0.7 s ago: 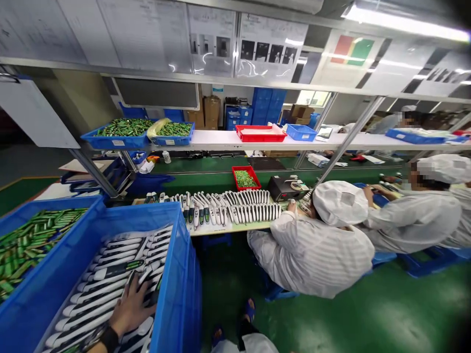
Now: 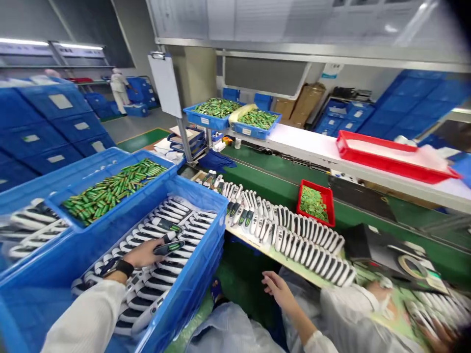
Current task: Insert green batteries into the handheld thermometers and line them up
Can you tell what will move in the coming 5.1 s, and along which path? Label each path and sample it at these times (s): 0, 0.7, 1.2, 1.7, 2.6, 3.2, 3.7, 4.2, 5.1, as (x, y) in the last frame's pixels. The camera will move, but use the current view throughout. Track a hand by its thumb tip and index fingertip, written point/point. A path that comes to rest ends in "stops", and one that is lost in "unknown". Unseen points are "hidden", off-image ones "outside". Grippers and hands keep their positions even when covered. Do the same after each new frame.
white and dark grey handheld thermometer: hidden hidden hidden hidden (156, 235) (163, 247) (197, 212) (273, 237) hidden
green batteries: hidden hidden hidden hidden hidden (143, 162) (220, 170) (314, 247) hidden
left hand: (165, 255)/(163, 251) (188, 223)/(190, 225) (205, 212)/(198, 209) (205, 212)/(198, 208) (146, 218)/(158, 218) (157, 231)/(167, 230) (191, 198)/(197, 198) (275, 219)/(273, 220) unknown
right hand: (264, 275)/(261, 274) (214, 201)/(213, 197) (214, 206)/(209, 203) (214, 209)/(210, 199) (153, 168)/(154, 166) (146, 169)/(146, 168) (224, 175)/(219, 170) (316, 253)/(311, 245) unknown

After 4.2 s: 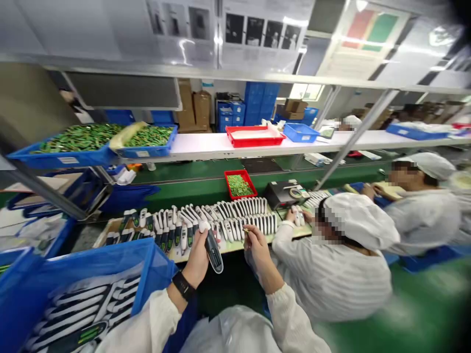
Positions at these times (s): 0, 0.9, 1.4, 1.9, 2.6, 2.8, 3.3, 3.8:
white and dark grey handheld thermometer: (212, 247) hidden hidden (247, 282) (242, 264) (243, 262) (251, 271) (258, 281)
green batteries: (245, 229) hidden hidden (261, 300) (254, 280) (254, 278) (261, 289) (265, 294)

